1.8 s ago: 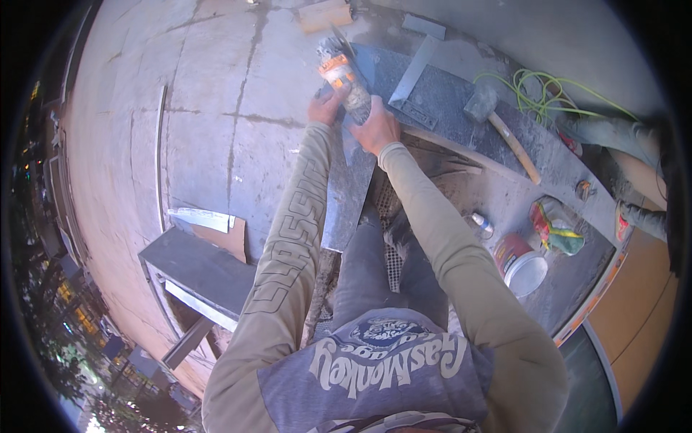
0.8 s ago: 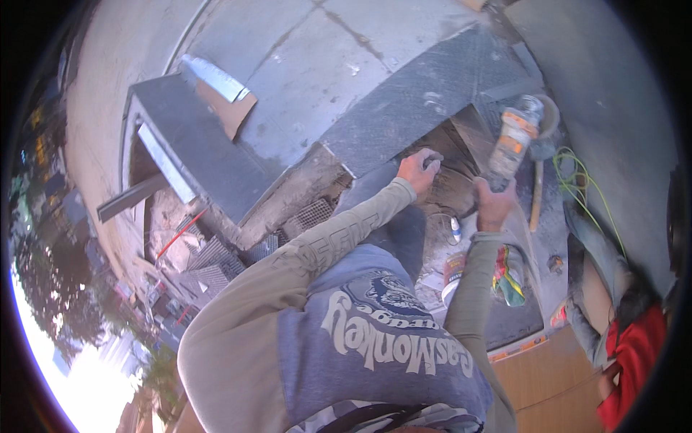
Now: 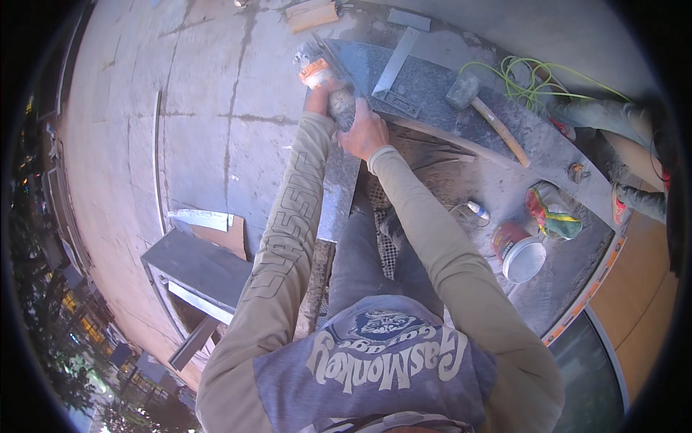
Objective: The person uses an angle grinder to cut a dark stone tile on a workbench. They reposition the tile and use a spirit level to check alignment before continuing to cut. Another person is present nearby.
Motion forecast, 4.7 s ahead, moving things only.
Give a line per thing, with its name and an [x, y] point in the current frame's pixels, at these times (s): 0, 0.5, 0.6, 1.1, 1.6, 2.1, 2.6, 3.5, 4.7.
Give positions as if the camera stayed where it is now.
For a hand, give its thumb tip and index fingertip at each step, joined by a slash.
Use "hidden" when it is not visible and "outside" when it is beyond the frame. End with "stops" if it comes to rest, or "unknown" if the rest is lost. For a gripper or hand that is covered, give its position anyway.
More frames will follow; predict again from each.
orange and white angle grinder: [325, 80] [327, 72] [327, 73] [326, 72] [326, 71] [328, 72] [330, 75] [333, 81] [346, 99]
left hand: [341, 82]/[340, 80] [342, 69]/[342, 70] [342, 70]/[342, 71] [342, 71]/[341, 72] [344, 72]/[344, 73] [343, 73]/[346, 77] [346, 76]/[348, 79] [352, 82]/[352, 84] [364, 101]/[364, 102]
right hand: [342, 130]/[358, 107] [343, 117]/[359, 96] [343, 118]/[358, 96] [341, 119]/[357, 97] [341, 120]/[357, 100] [341, 120]/[359, 99] [346, 123]/[361, 103] [348, 131]/[364, 110] [358, 149]/[376, 126]

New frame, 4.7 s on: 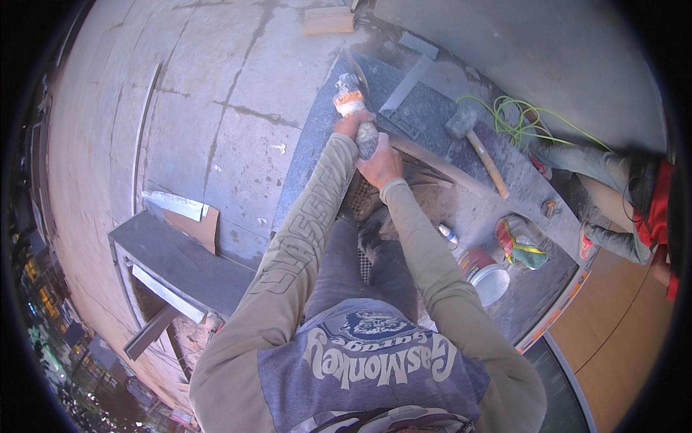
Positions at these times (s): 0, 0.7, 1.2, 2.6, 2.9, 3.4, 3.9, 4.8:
orange and white angle grinder: [354, 110] [364, 131] [373, 149] [433, 224] [434, 226] [436, 222] [431, 224] [442, 222]
long dark stone tile: [314, 146] [314, 146] [314, 146] [314, 146] [314, 146] [325, 165] [328, 148] [320, 171]
left hand: [369, 115]/[369, 117] [381, 139]/[377, 138] [389, 156]/[383, 157] [357, 174]/[323, 126] [355, 161]/[311, 125] [273, 224]/[282, 230] [273, 224]/[277, 226] [279, 222]/[282, 223]
right hand: [358, 159]/[378, 141] [370, 182]/[389, 162] [375, 199]/[395, 181] [426, 265]/[443, 247] [428, 267]/[445, 249] [434, 267]/[450, 251] [425, 264]/[440, 249] [445, 265]/[456, 251]

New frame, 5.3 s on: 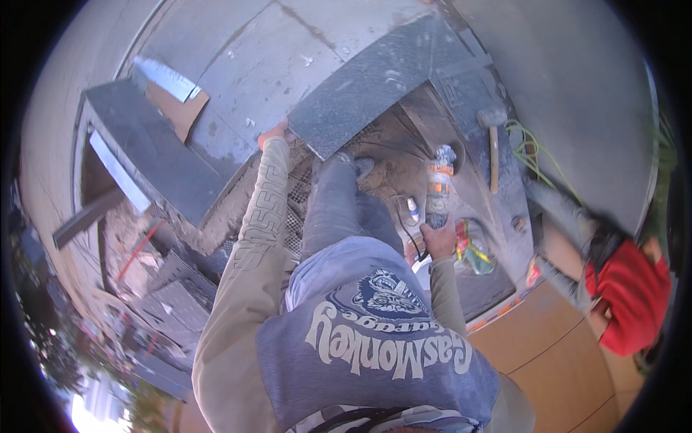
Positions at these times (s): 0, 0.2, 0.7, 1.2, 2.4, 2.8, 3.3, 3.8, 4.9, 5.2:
orange and white angle grinder: [440, 185] [437, 187] [427, 187] [427, 184] [429, 195] [428, 194] [436, 192] [462, 167] [479, 213] [473, 218]
long dark stone tile: [362, 89] [357, 85] [354, 81] [349, 79] [365, 74] [365, 74] [365, 74] [365, 74] [362, 68] [359, 64]
left hand: [285, 118]/[284, 123] [283, 118]/[280, 124] [291, 122]/[283, 125] [281, 116]/[279, 124] [401, 99]/[388, 45] [399, 100]/[393, 47] [397, 101]/[394, 46] [360, 122]/[354, 117] [326, 164]/[311, 146] [320, 158]/[314, 149]
right hand: [425, 225]/[443, 215] [420, 222]/[435, 214] [408, 222]/[424, 216] [408, 219]/[424, 214] [408, 228]/[424, 223] [407, 226]/[423, 220] [414, 226]/[432, 218] [442, 205]/[459, 197] [473, 243]/[487, 227] [469, 251]/[483, 235]

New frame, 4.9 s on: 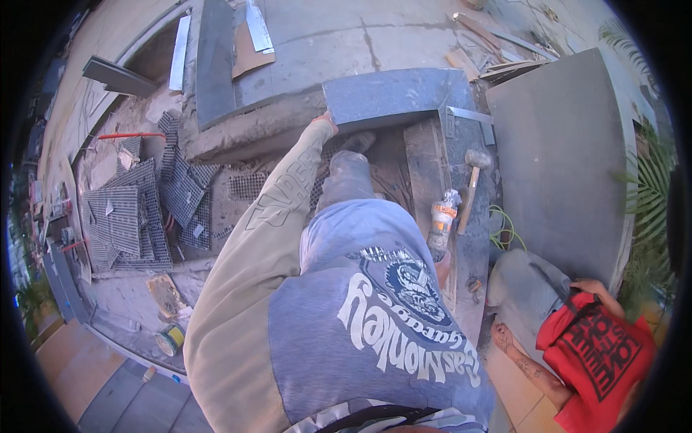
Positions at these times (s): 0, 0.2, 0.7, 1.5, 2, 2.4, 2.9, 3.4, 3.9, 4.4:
orange and white angle grinder: [442, 223] [435, 229] [423, 259] [424, 264] [431, 270] [438, 269] [444, 262] [445, 261] [463, 221] [452, 202]
long dark stone tile: [395, 94] [395, 92] [388, 93] [381, 101] [378, 105] [387, 101] [389, 102] [388, 101] [388, 97] [400, 95]
left hand: [332, 128]/[329, 112] [330, 124]/[329, 119] [325, 104]/[320, 101] [314, 91]/[311, 92] [305, 93]/[307, 95] [317, 97]/[316, 92] [318, 94]/[322, 92] [309, 93]/[312, 96] [304, 96]/[307, 97] [441, 116]/[444, 105]
right hand: [428, 251]/[446, 243] [420, 260]/[439, 254] [399, 281]/[416, 282] [395, 272]/[403, 275] [401, 277]/[410, 281] [410, 279]/[423, 281] [418, 272]/[427, 276] [415, 272]/[426, 274] [432, 236]/[443, 237] [418, 204]/[430, 211]

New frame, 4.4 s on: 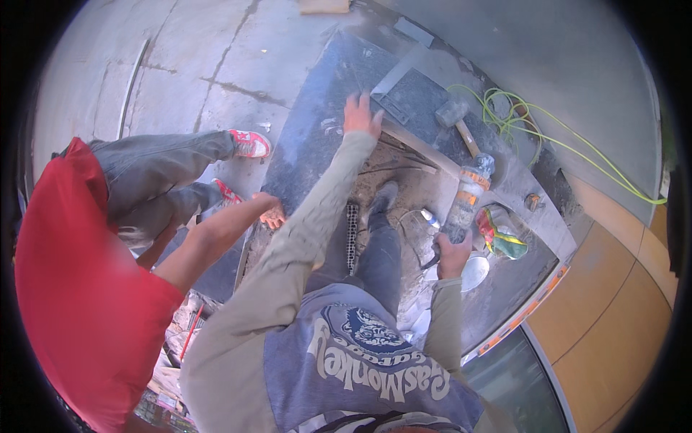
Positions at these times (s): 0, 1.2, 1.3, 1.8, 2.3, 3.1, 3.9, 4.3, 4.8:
orange and white angle grinder: [468, 196] [336, 87] [328, 84] [337, 73] stops
left hand: [379, 115]/[369, 99] [349, 84]/[347, 84] [339, 80]/[339, 79] [355, 74]/[348, 75] [349, 75]/[343, 75] [350, 73]/[343, 75] [350, 73]/[344, 76] stops
right hand: [442, 234]/[456, 225] [343, 142]/[363, 113] [336, 137]/[357, 107] [336, 123]/[360, 100] [334, 123]/[359, 100] [336, 122]/[358, 102] [339, 122]/[361, 102] stops

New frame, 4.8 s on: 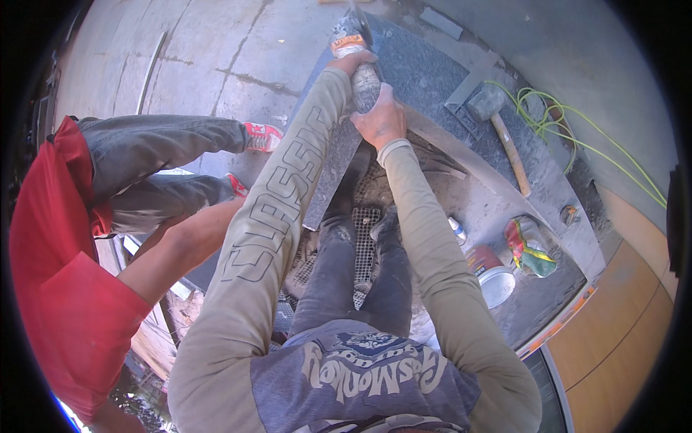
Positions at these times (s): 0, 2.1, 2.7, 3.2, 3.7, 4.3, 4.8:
orange and white angle grinder: [354, 56] [359, 68] [358, 67] [362, 70] [363, 73] stops
left hand: [373, 58]/[366, 63] [380, 74]/[370, 77] [382, 68]/[372, 71] unknown
right hand: [357, 115]/[382, 91] [363, 126]/[386, 105] [361, 124]/[386, 102] [364, 129]/[388, 107] [366, 132]/[389, 111] [365, 130]/[387, 110] [367, 136]/[390, 115]

